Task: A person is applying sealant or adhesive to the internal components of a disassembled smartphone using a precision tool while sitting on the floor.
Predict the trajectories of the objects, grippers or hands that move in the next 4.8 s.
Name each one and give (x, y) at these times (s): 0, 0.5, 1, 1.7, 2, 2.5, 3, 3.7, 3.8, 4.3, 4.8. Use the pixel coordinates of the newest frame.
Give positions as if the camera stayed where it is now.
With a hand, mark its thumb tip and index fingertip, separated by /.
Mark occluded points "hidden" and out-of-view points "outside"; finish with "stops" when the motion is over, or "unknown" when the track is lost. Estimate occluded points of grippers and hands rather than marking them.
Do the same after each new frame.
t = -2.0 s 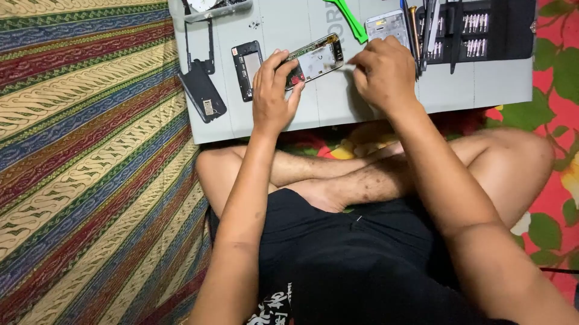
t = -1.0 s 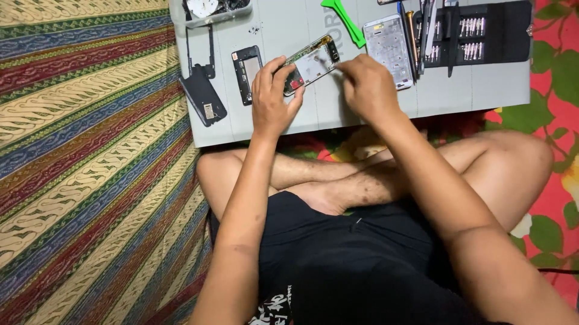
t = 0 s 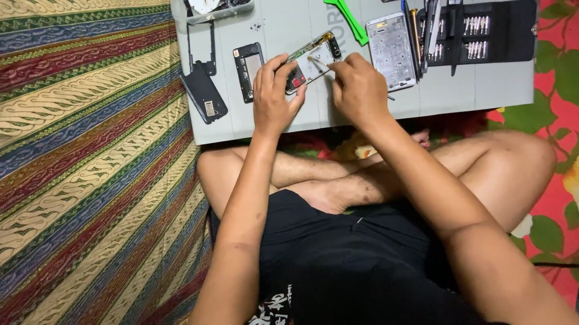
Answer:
thin purple-handled brush: (348, 78) (337, 78) (352, 64) (337, 88) (330, 95) (329, 95) (336, 93) (339, 92) (331, 104) (339, 99) (345, 97)
right hand: (338, 77)/(334, 66) (334, 77)/(328, 71) (352, 70)/(337, 56) (326, 85)/(323, 72) (319, 93)/(316, 81) (321, 89)/(315, 76) (327, 86)/(323, 76) (330, 87)/(325, 80) (323, 101)/(318, 97) (332, 94)/(327, 92) (336, 91)/(332, 86)

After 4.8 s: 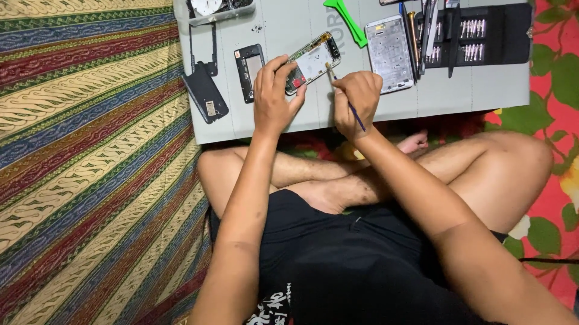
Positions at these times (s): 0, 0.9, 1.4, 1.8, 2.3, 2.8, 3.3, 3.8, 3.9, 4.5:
opened smartphone chassis: (308, 63) (308, 63) (310, 65) (310, 68) (289, 79) (277, 96) (319, 68) stops
thin purple-handled brush: (346, 97) (332, 106) (329, 103) (333, 102) (311, 104) (311, 124) (353, 95) (350, 98) (345, 101) (352, 96)
left hand: (302, 86)/(293, 64) (303, 87)/(294, 64) (307, 87)/(297, 67) (309, 89)/(298, 70) (287, 98)/(278, 79) (276, 116)/(266, 98) (316, 88)/(306, 67) stops
right hand: (337, 91)/(333, 86) (324, 103)/(320, 100) (317, 102)/(317, 91) (318, 104)/(319, 85) (302, 109)/(302, 92) (298, 119)/(294, 111) (344, 83)/(341, 79) (339, 90)/(333, 83) (335, 95)/(329, 88) (343, 87)/(338, 81)

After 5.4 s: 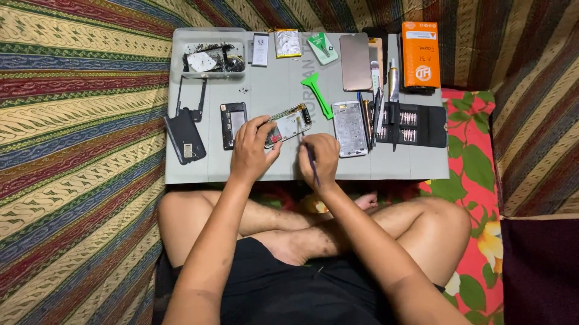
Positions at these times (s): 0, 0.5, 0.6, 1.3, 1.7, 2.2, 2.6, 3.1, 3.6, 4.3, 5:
thin purple-handled brush: (308, 152) (307, 154) (300, 156) (303, 152) (307, 148) (300, 154) (298, 151) (299, 152) (302, 155) (297, 155) (302, 153)
right hand: (301, 144)/(301, 142) (299, 145)/(298, 143) (289, 152)/(290, 149) (293, 147)/(292, 139) (301, 142)/(298, 134) (292, 147)/(290, 140) (291, 148)/(288, 140) (291, 148)/(287, 140) (293, 148)/(291, 142) (285, 154)/(289, 145) (292, 149)/(295, 143)

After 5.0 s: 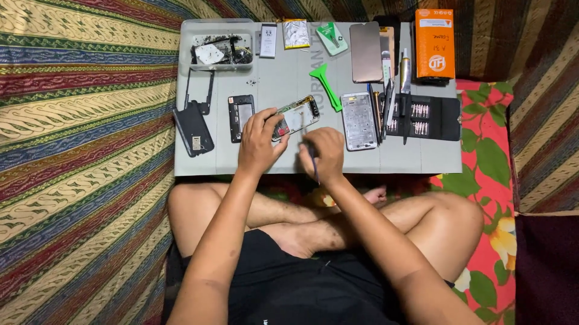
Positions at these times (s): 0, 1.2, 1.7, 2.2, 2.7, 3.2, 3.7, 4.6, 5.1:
thin purple-handled brush: (309, 148) (314, 126) (320, 144) (316, 155) (321, 150) (319, 149) (319, 158) (313, 148) (309, 150)
left hand: (287, 134)/(282, 116) (285, 140)/(281, 118) (279, 144)/(281, 121) (277, 145)/(285, 121) (280, 143)/(285, 117) (280, 144)/(286, 118) stops
right hand: (299, 144)/(302, 138) (310, 126)/(310, 114) (313, 127)/(312, 121) (306, 139)/(305, 132) (313, 135)/(309, 127) (306, 136)/(304, 129) (307, 139)/(306, 134) (300, 136)/(299, 131) (298, 134)/(296, 129)

